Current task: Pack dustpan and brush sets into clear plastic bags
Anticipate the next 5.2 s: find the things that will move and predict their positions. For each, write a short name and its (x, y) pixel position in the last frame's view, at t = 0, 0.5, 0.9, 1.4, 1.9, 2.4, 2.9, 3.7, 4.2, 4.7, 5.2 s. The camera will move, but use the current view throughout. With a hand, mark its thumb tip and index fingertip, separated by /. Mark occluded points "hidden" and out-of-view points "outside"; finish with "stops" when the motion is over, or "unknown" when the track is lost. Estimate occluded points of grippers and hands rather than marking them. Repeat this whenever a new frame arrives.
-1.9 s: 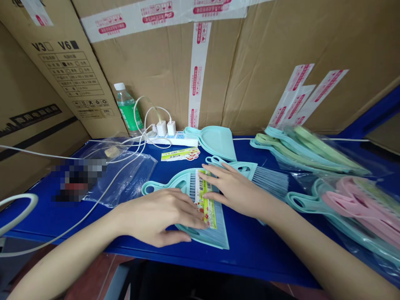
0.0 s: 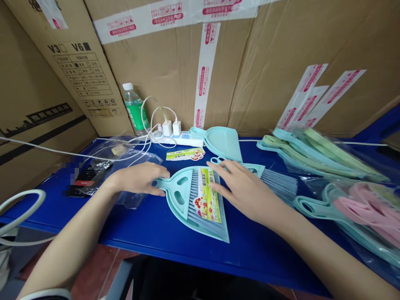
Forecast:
teal dustpan and brush set with label: (195, 198) (191, 186) (192, 189) (196, 186) (198, 183) (196, 184) (194, 187) (194, 185) (194, 186) (186, 185) (177, 184)
clear plastic bag: (132, 181) (132, 181) (132, 181) (134, 184) (137, 187) (146, 193) (155, 193) (158, 191) (164, 190) (166, 190) (172, 190)
left hand: (164, 195)/(163, 189) (160, 186)/(158, 181) (149, 164)/(141, 167) (147, 170)/(140, 175) (150, 169)/(144, 176) (165, 170)/(160, 173) (179, 171)/(172, 176) (138, 172)/(141, 179) (156, 172)/(156, 176) (151, 172)/(147, 175) (142, 168)/(141, 172)
right hand: (208, 181)/(205, 165) (205, 176)/(205, 152) (206, 180)/(202, 158) (208, 178)/(207, 156) (211, 176)/(210, 153) (210, 177)/(210, 156) (207, 180)/(210, 160) (207, 179)/(211, 159) (207, 180)/(209, 160) (205, 177)/(212, 158) (204, 180)/(208, 159)

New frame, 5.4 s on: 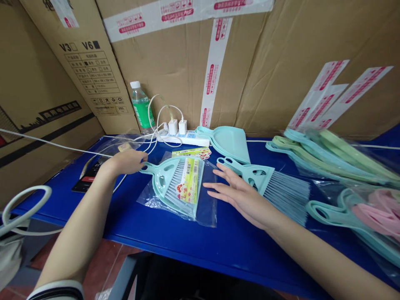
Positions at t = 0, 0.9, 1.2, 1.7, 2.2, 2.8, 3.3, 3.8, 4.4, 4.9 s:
teal dustpan and brush set with label: (176, 182) (175, 183) (175, 183) (175, 183) (176, 183) (176, 189) (174, 201) (172, 200) (180, 197) (187, 196)
clear plastic bag: (179, 189) (178, 189) (179, 190) (179, 190) (179, 190) (179, 200) (177, 217) (173, 215) (180, 210) (187, 209)
left hand: (143, 164)/(142, 169) (155, 163)/(158, 166) (157, 164)/(159, 167) (157, 163)/(159, 168) (160, 165)/(161, 169) (162, 165)/(167, 170) (168, 169)/(181, 174) (171, 167)/(187, 167) (177, 164)/(191, 160) (181, 165)/(192, 162)
right hand: (211, 181)/(211, 160) (206, 197)/(192, 189) (206, 200)/(190, 192) (206, 200)/(187, 191) (203, 206)/(188, 194) (211, 191)/(196, 190) (211, 187)/(199, 176) (203, 195)/(192, 181) (214, 199)/(198, 176) (221, 198)/(208, 173)

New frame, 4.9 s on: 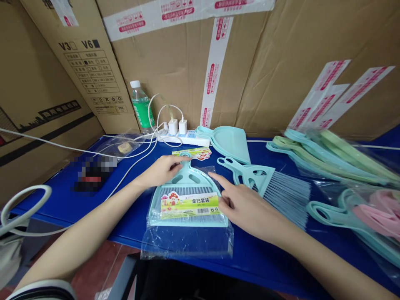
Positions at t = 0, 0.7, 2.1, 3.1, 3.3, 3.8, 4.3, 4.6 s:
teal dustpan and brush set with label: (187, 196) (187, 187) (193, 184) stops
clear plastic bag: (188, 209) (187, 200) (192, 197) stops
left hand: (181, 165)/(192, 162) (179, 160)/(187, 157) (203, 217)/(212, 199) (210, 208)/(209, 207) (208, 208)/(209, 208) (201, 206)/(201, 205) (200, 203)/(201, 205) (206, 204)/(205, 202)
right hand: (221, 198)/(208, 173) (217, 192)/(211, 173) (227, 209)/(214, 181) (231, 205)/(227, 212) stops

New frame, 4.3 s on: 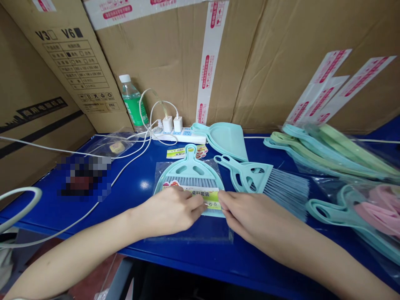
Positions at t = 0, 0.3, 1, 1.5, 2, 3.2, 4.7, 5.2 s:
clear plastic bag: (190, 197) (190, 198) (190, 196) (189, 196) (189, 196) (189, 196) (190, 189) (190, 188)
left hand: (196, 206)/(197, 207) (202, 207)/(201, 204) (191, 206)/(190, 204) (176, 213)/(175, 217) (158, 213)/(164, 219) (164, 201)/(161, 210) (168, 192)/(161, 198) (162, 186)/(164, 183)
right hand: (229, 210)/(225, 215) (228, 209)/(225, 215) (224, 207)/(220, 212) (210, 207)/(213, 215) (212, 209)/(211, 212) (205, 230)/(215, 220) (211, 191)/(206, 195) (208, 198)/(193, 197)

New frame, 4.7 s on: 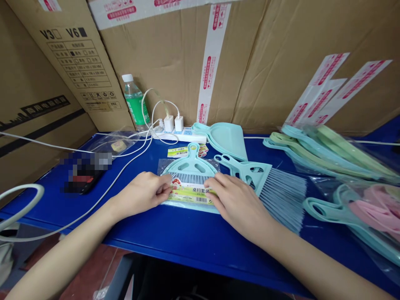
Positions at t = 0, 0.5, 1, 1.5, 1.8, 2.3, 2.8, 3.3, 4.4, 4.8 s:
left hand: (169, 189)/(162, 195) (163, 184)/(166, 181) (180, 198)/(192, 196) (183, 205)/(194, 196) (183, 204)/(194, 196) (182, 204)/(198, 195) (182, 203)/(195, 192) (179, 194)/(181, 191) (167, 190)/(188, 191) (163, 189)/(188, 190)
right hand: (212, 189)/(206, 193) (209, 196)/(194, 194) (208, 193)/(192, 193) (215, 199)/(207, 196) (218, 192)/(206, 198) (217, 191)/(203, 194) (206, 197)/(203, 199) (221, 198)/(219, 200) (211, 190)/(204, 194) (208, 195)/(198, 193)

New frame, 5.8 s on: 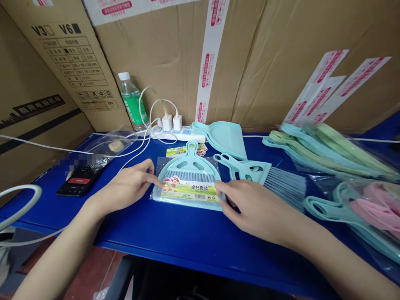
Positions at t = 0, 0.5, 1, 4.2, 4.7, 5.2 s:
teal dustpan and brush set with label: (189, 179) (186, 175) (190, 172) hidden outside outside
clear plastic bag: (189, 183) (185, 180) (189, 180) hidden outside outside
left hand: (150, 179)/(161, 188) (159, 176)/(160, 162) (166, 181)/(165, 170) (188, 209)/(181, 212) stops
right hand: (224, 197)/(222, 203) (222, 188)/(216, 187) (223, 172)/(224, 161) unknown

